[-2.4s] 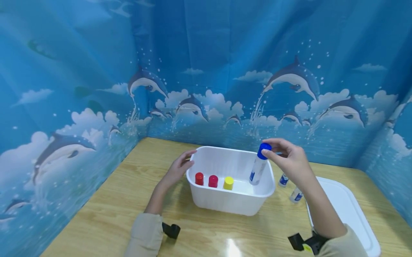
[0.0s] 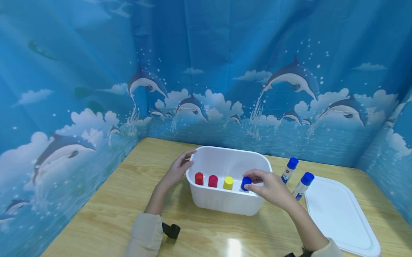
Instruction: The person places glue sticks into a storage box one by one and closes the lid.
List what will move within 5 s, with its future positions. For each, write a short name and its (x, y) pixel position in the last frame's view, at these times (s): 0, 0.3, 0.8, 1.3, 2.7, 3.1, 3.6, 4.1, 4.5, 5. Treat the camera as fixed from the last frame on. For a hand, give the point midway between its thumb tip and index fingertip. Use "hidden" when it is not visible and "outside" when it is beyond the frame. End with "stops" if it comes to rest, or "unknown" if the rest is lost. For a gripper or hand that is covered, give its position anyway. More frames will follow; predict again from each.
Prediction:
white glue stick with blue cap: (303, 186) (303, 186) (303, 186) (303, 186) (303, 186) (304, 187) (304, 187) (305, 182) (303, 173) (300, 158)
right hand: (244, 182) (243, 182) (242, 183) (244, 180) (310, 169) (308, 173) (308, 172) (309, 167) (308, 157) (300, 139)

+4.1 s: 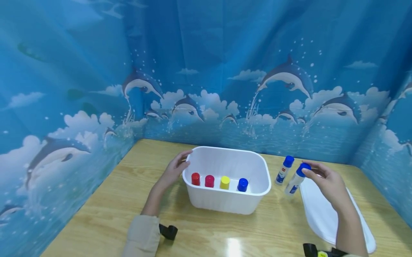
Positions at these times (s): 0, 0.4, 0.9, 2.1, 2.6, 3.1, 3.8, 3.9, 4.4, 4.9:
white glue stick with blue cap: (297, 179) (295, 171) (288, 156) (252, 152) (237, 160) (227, 165) (221, 170) (221, 171) stops
right hand: (304, 164) (303, 155) (294, 138) (253, 134) (236, 144) (225, 151) (220, 158) (220, 160) (219, 164) (218, 164)

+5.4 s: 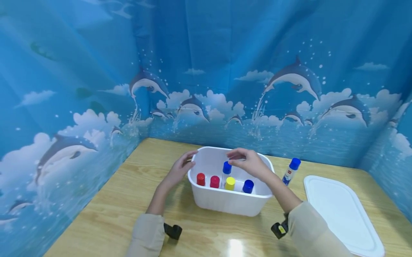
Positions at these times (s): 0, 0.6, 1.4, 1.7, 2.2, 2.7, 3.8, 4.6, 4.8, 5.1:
blue-capped glue stick with red logo: (291, 172) (291, 172) (291, 172) (292, 172) (291, 171) (290, 161) (283, 145) (259, 154) (255, 158) (250, 163)
right hand: (228, 158) (271, 140) (296, 157) (296, 160) (296, 158) (295, 148) (288, 130) (261, 139) (257, 143) (252, 148)

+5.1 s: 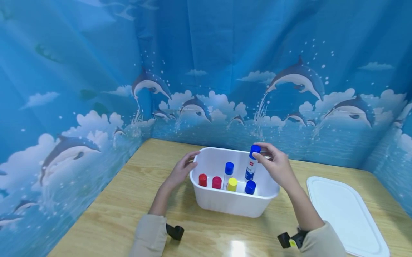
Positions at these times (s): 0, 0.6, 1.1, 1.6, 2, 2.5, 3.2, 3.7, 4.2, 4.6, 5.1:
blue-capped glue stick with red logo: (252, 163) (246, 169) (245, 172) (245, 174) (244, 175) stops
right hand: (254, 149) (247, 155) (247, 159) (246, 163) (245, 165) (244, 166) (244, 168) (244, 167) (244, 167) (244, 165) (258, 157)

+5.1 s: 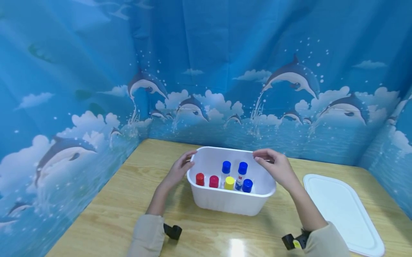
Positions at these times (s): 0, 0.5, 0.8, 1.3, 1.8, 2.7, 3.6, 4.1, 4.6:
right hand: (254, 156) (292, 161) (322, 174) (357, 199) (369, 211) (367, 217) (370, 218) (369, 219) (370, 225)

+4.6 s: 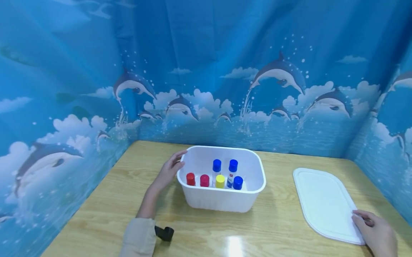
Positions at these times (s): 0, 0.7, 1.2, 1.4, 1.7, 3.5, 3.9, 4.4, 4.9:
white plastic box lid: (328, 205) (327, 205) (327, 205) (327, 205) (327, 205) (328, 192) (325, 182) hidden hidden
right hand: (357, 215) (359, 215) (359, 216) (359, 216) (360, 215) (361, 189) (357, 177) unknown

